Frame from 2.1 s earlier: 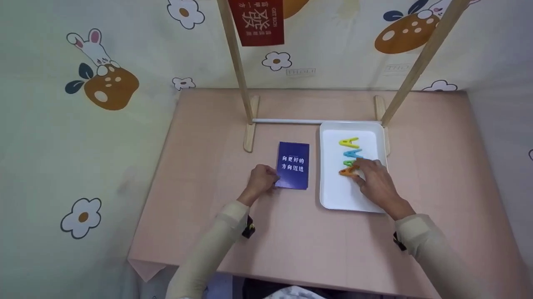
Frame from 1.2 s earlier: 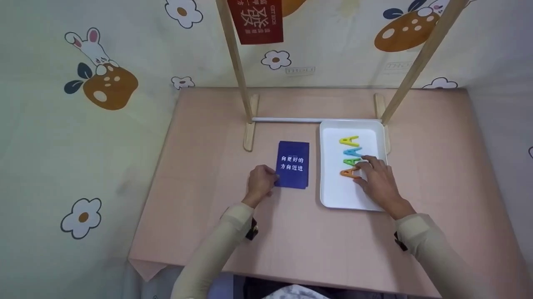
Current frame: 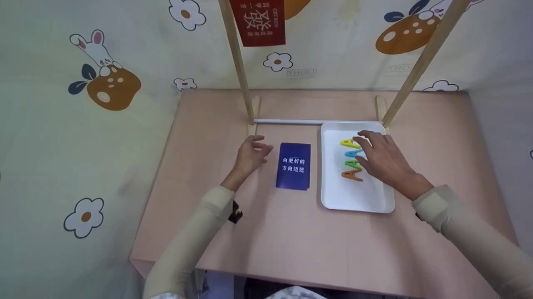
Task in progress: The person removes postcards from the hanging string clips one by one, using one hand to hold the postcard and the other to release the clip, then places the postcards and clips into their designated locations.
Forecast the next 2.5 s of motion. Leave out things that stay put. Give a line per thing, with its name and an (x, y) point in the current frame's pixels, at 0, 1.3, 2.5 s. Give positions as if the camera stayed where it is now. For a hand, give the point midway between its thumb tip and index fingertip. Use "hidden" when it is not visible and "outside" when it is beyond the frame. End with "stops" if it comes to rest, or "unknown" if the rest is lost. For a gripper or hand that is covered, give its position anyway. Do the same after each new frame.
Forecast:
left hand: (265, 145) (265, 68) unknown
right hand: (353, 152) (325, 42) unknown

